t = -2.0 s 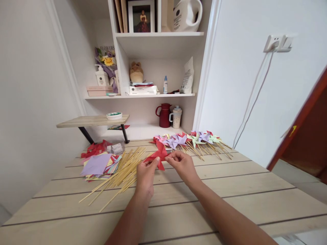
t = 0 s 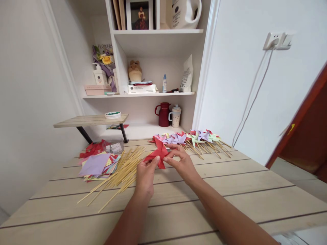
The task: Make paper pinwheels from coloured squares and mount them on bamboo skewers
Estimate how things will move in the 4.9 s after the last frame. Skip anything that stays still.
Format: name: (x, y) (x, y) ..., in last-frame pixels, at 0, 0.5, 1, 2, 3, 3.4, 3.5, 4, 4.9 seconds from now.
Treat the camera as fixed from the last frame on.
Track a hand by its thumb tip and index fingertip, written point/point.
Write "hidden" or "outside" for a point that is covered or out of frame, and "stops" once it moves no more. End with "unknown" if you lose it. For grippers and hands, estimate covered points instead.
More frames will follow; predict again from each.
left hand: (161, 156)/(159, 153) (162, 157)/(159, 154) (163, 157)/(160, 155) (162, 158)/(161, 156) (160, 155)/(161, 154) (165, 159)/(164, 158) (165, 159)/(165, 159) (162, 158)/(161, 159) (164, 160)/(163, 161)
right hand: (164, 158)/(167, 161) (164, 158)/(168, 162) (163, 159)/(168, 163) (164, 160)/(167, 161) (167, 155)/(173, 163) (165, 158)/(171, 166) (164, 158)/(171, 167) (163, 159)/(168, 161) (164, 158)/(165, 160)

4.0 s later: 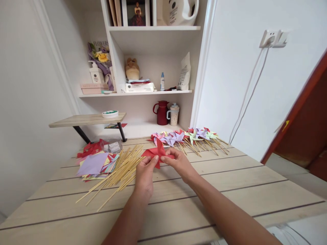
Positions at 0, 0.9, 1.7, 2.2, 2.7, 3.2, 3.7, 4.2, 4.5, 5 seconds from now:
red paper pinwheel: (158, 152) (162, 154) (163, 155) (163, 155) (155, 154) (148, 153) stops
left hand: (160, 156)/(159, 158) (162, 158)/(161, 159) (162, 157)/(159, 158) (162, 158)/(161, 159) (155, 155)/(152, 156) (149, 153)/(145, 156) stops
right hand: (161, 157)/(167, 159) (162, 156)/(163, 158) (163, 154)/(166, 158) (162, 156)/(163, 157) (181, 140)/(177, 142) (170, 148)/(169, 151) (168, 151)/(168, 152) stops

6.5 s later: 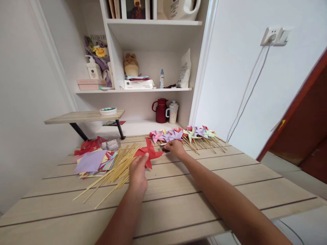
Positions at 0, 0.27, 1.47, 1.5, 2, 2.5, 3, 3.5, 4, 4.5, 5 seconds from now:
right hand: (166, 148)/(165, 150) (164, 155)/(166, 158) (167, 150)/(167, 151) (167, 149)/(166, 151) (169, 146)/(168, 150) (168, 152)/(169, 156) (164, 149)/(166, 150) (165, 150)/(165, 151) (166, 152)/(167, 154) (168, 148)/(167, 150) (166, 151)/(168, 149)

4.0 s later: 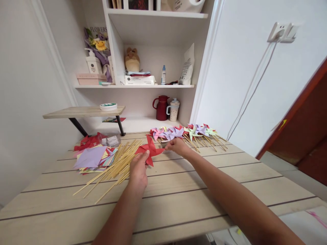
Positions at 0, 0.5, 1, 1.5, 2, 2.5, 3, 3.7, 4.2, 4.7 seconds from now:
right hand: (166, 149)/(167, 152) (168, 145)/(167, 148) (166, 148)/(168, 146) (167, 147)/(166, 149) (168, 156)/(169, 157) (170, 154)/(169, 158) (172, 145)/(169, 148) (165, 146)/(167, 150) (163, 146)/(166, 149) (166, 147)/(166, 145)

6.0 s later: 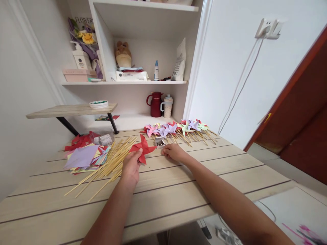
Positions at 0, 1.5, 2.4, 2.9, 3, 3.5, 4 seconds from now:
small clear plastic pin box: (159, 142) (163, 149) (161, 142) stops
right hand: (165, 151)/(162, 156) (168, 149)/(165, 149) (165, 140)/(163, 133) (169, 149)/(168, 151) (168, 149)/(167, 151) (166, 150)/(160, 150) (169, 155)/(166, 155)

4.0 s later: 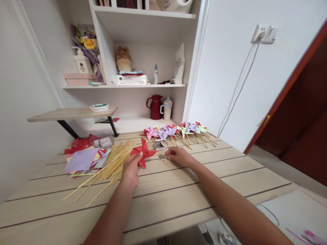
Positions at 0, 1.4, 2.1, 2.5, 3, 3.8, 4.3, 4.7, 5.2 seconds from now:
red paper pinwheel: (143, 152) (157, 159) (159, 157) (159, 154) (159, 154) (156, 152) (151, 150) (146, 150) (147, 150)
left hand: (145, 152)/(142, 156) (154, 159)/(155, 161) (156, 158)/(157, 157) (158, 159)/(155, 151) (158, 157)/(158, 154) (156, 155)/(157, 154) (151, 153)/(150, 152) (146, 151)/(145, 150) (147, 151)/(145, 150)
right hand: (169, 158)/(166, 158) (157, 163)/(158, 157) (160, 156)/(164, 161) (161, 152)/(165, 158) (160, 153)/(163, 158) (160, 151)/(160, 153) (168, 152)/(169, 153) (167, 158)/(166, 157) (169, 162)/(168, 163)

